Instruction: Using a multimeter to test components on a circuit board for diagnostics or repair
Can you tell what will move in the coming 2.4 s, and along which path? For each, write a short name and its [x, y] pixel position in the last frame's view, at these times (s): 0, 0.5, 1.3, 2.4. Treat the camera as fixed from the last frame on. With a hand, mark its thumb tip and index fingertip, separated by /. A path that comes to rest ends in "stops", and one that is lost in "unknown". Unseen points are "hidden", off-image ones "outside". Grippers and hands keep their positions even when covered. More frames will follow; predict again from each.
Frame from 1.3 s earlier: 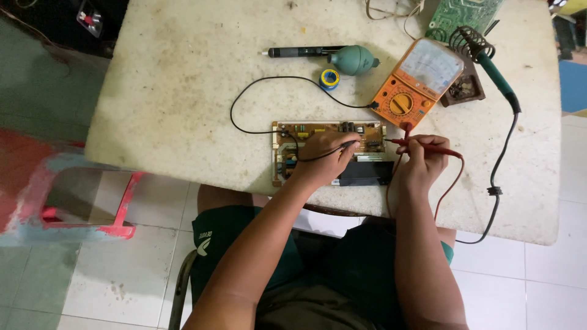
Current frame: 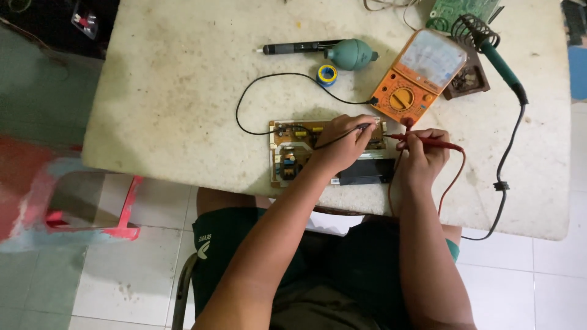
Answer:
left hand: [371, 124]/[379, 123] [371, 122]/[378, 123] [371, 122]/[377, 124] [378, 134]/[379, 136]
right hand: [411, 135]/[419, 135] [411, 135]/[419, 135] [411, 147]/[418, 149] [411, 146]/[416, 147]

